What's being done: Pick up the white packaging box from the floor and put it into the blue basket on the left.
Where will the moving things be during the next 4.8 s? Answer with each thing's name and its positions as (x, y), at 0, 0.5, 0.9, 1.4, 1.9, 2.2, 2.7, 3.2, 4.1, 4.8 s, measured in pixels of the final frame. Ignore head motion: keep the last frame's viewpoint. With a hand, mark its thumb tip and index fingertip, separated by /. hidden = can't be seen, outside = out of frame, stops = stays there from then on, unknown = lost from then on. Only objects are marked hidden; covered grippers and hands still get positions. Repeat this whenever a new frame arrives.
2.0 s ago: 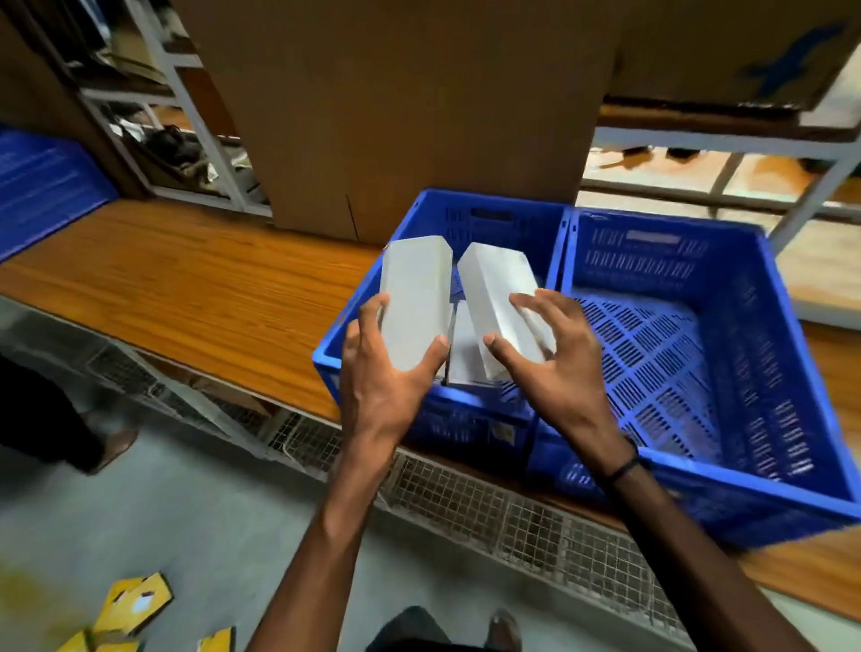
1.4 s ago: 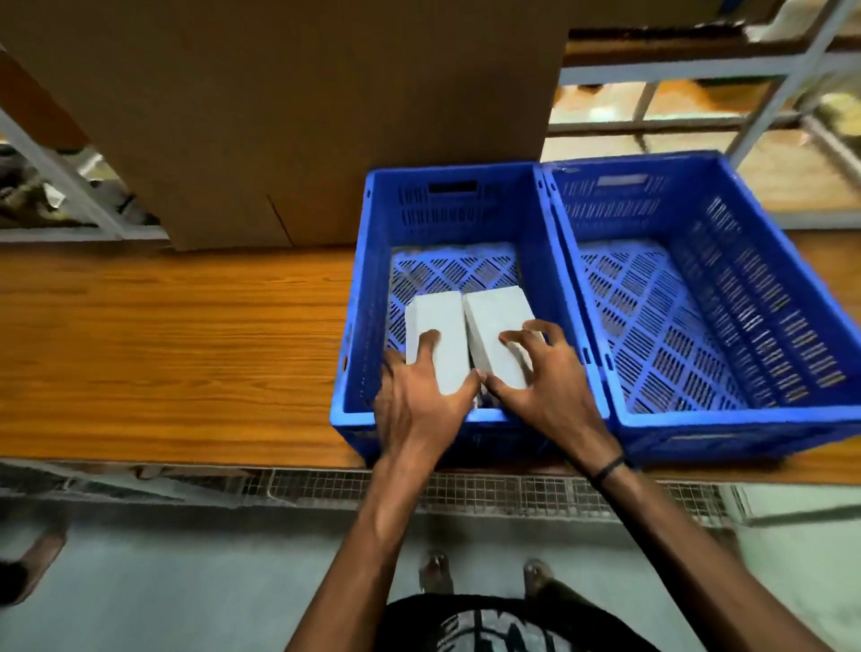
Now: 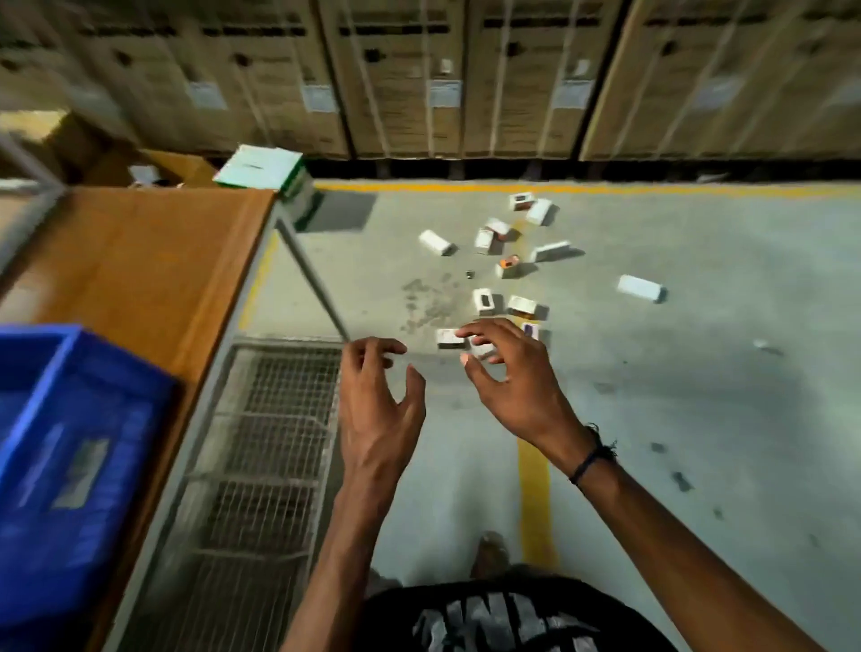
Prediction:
white box with blue lettering: (550, 250) (550, 250) (550, 250) (550, 250) (550, 250) (550, 250) (550, 250) (555, 255) (641, 142) (614, 142)
plain white box: (640, 288) (640, 288) (640, 288) (640, 288) (640, 288) (640, 288) (640, 288) (636, 287) (672, 141) (639, 110)
left hand: (411, 371)/(404, 352) (538, 261)/(540, 247) (569, 200)/(573, 191) (608, 182)/(613, 176) (615, 170)/(607, 165) (613, 160)/(607, 155) (578, 229)/(573, 218) (556, 255)/(554, 247) (654, 131)/(632, 130) (625, 123)/(601, 137)
right hand: (466, 357)/(457, 333) (609, 278)/(611, 255) (630, 231)/(636, 212) (682, 192)/(688, 179) (680, 190)/(688, 182) (676, 187)/(683, 181) (645, 255)/(653, 245) (636, 294)/(638, 280) (666, 136)/(679, 144) (635, 101)/(612, 98)

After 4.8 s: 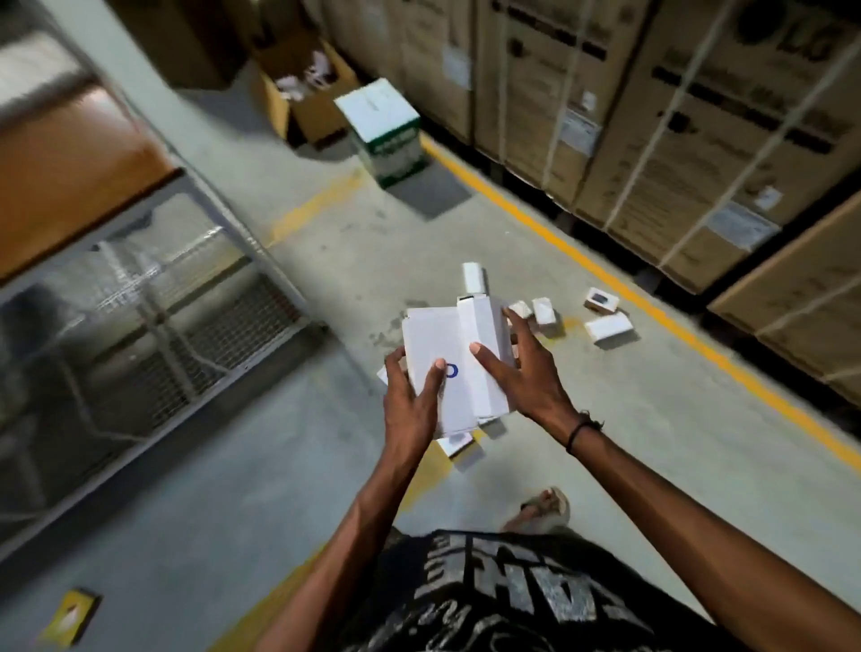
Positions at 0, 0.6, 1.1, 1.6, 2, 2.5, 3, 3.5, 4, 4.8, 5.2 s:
white box with blue lettering: (437, 366) outside outside outside outside outside outside outside hidden hidden hidden
plain white box: (487, 355) (17, 447) outside outside outside outside outside outside hidden hidden hidden
left hand: (439, 358)/(414, 348) outside outside outside outside outside outside outside outside (86, 413)/(87, 394) (297, 298)/(302, 282)
right hand: (472, 343)/(503, 307) (5, 454)/(30, 373) outside outside outside outside outside outside outside (136, 490)/(161, 492) (343, 349)/(369, 348)

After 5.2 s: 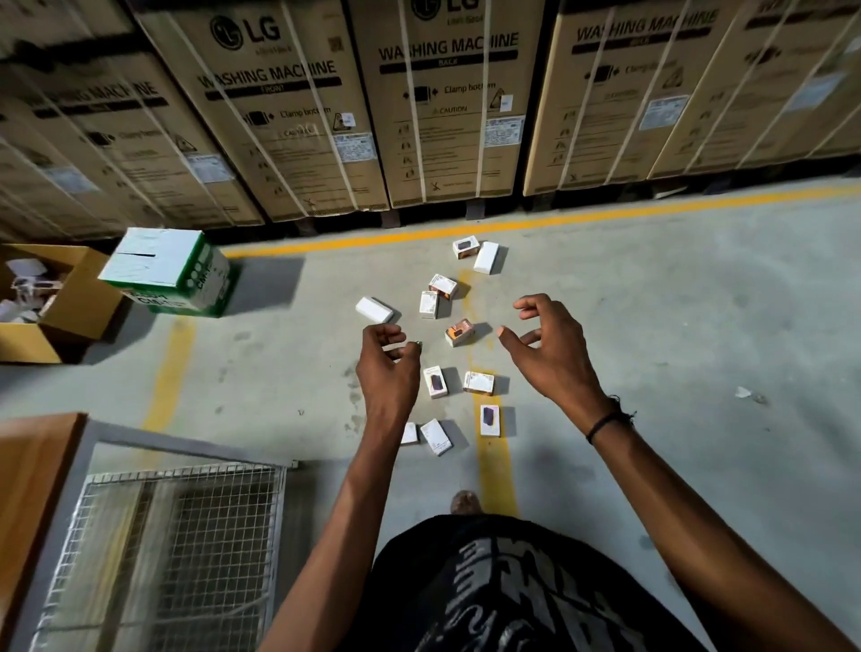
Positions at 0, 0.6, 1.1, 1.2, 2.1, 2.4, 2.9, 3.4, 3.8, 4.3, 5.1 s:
plain white box: (375, 311) (375, 311) (375, 311) (375, 311) (372, 310) (380, 296) (432, 247) (451, 255) (444, 250) (441, 196) (392, 175)
plain white box: (487, 257) (487, 257) (487, 257) (487, 257) (487, 257) (487, 257) (487, 257) (486, 255) (484, 249) (473, 191) (414, 145)
left hand: (409, 348)/(398, 335) (415, 208)/(407, 204) (386, 187)/(375, 193) (379, 198)/(367, 205) (384, 301)/(363, 310) (393, 287)/(373, 297) (444, 245)/(427, 245) (462, 256)/(446, 253) (454, 251)/(439, 248) (452, 195)/(434, 189) (410, 165)/(376, 170)
right hand: (502, 328)/(517, 309) (477, 184)/(484, 173) (428, 173)/(429, 166) (416, 184)/(416, 177) (387, 305)/(386, 300) (394, 300)/(391, 295) (446, 250)/(445, 247) (472, 262)/(490, 251) (472, 257)/(490, 244) (469, 196)/(480, 184) (430, 158)/(408, 134)

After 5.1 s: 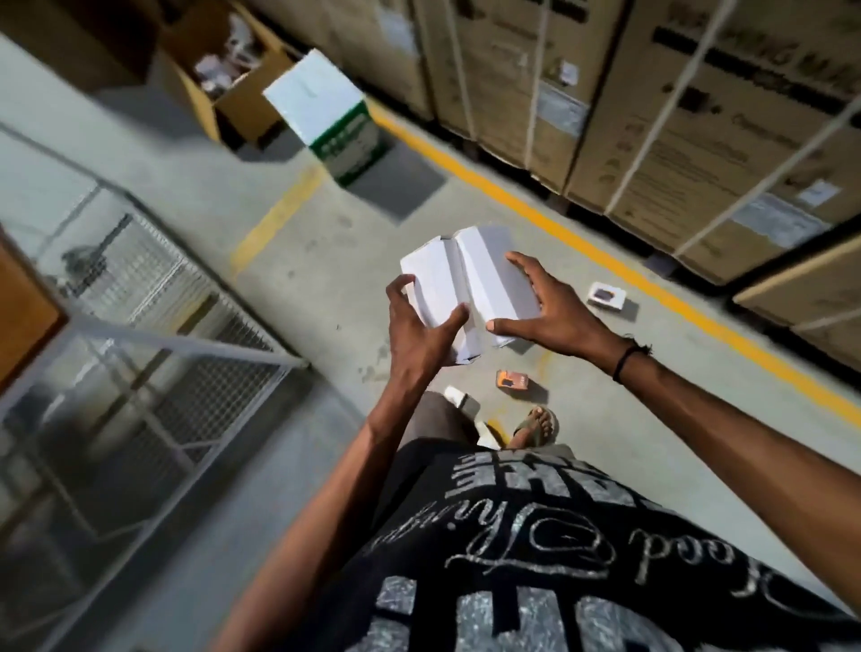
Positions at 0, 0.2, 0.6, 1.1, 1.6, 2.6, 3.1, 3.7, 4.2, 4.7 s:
plain white box: (439, 297) (316, 377) outside outside outside outside outside outside outside outside
plain white box: (498, 280) (378, 339) (44, 599) outside outside outside outside outside outside outside
left hand: (461, 310)/(417, 284) (351, 372)/(300, 357) (60, 614)/outside outside outside outside outside outside outside outside
right hand: (490, 324)/(508, 254) (385, 389)/(392, 307) (88, 629)/(83, 529) outside outside outside outside outside outside outside

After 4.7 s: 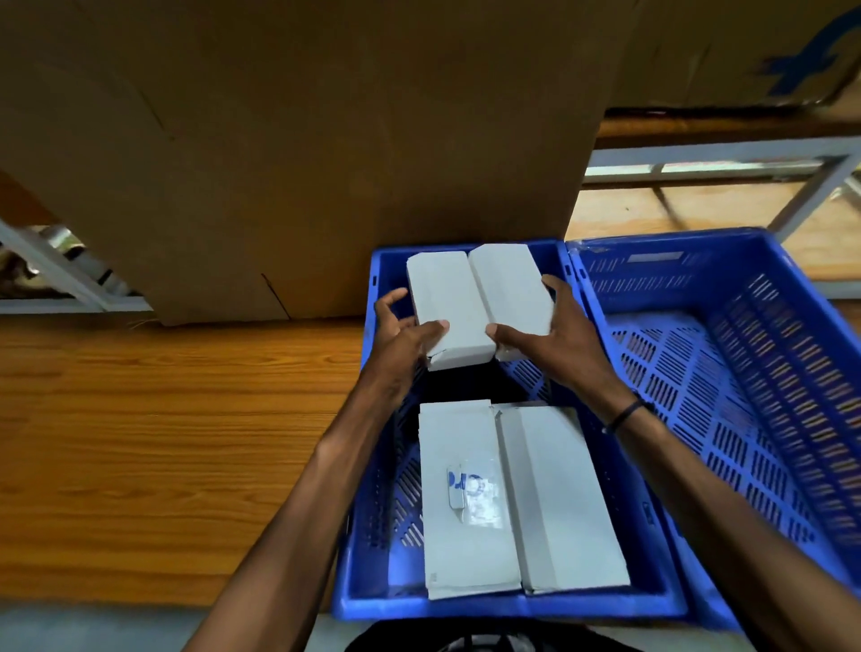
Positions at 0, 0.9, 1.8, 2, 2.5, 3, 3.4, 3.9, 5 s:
white box with blue lettering: (465, 497) (465, 497) (465, 497) (465, 497) (465, 497) (465, 497) (444, 486) (442, 434) (487, 274)
plain white box: (448, 308) (441, 324) (431, 342) (428, 343) (417, 342) (422, 348) stops
plain white box: (513, 297) (494, 324) (475, 338) (472, 339) (460, 337) (468, 365) stops
left hand: (443, 326)/(411, 292) (446, 346)/(410, 313) (445, 391)/(443, 344) (440, 387)/(439, 342) (422, 386)/(423, 346) (419, 345)/(430, 331) (434, 427)/(405, 415) (418, 389)/(408, 354) (506, 342)/(469, 249)
right hand: (492, 325)/(539, 278) (473, 349)/(490, 305) (484, 385)/(469, 335) (480, 378)/(462, 333) (469, 375)/(449, 334) (476, 341)/(469, 326) (462, 416)/(458, 397) (455, 367)/(443, 340) (484, 269)/(490, 226)

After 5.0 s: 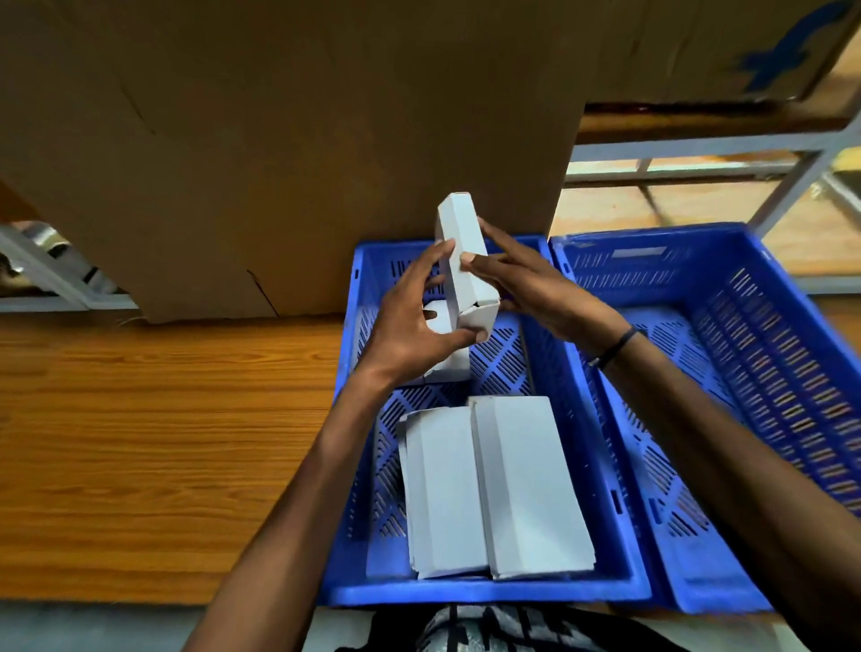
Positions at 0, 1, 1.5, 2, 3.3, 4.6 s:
white box with blue lettering: (467, 265) (459, 274) (471, 296) (470, 290) (489, 327) (498, 346)
left hand: (487, 333)/(450, 241) (477, 307)/(418, 258) (460, 305)/(431, 249) (450, 305)/(438, 288) (477, 376)/(464, 334) (475, 415)/(464, 394)
right hand: (465, 261)/(472, 218) (491, 280)/(491, 263) (504, 244)/(496, 255) (487, 292)/(515, 245) (502, 369)/(488, 315) (520, 369)/(520, 346)

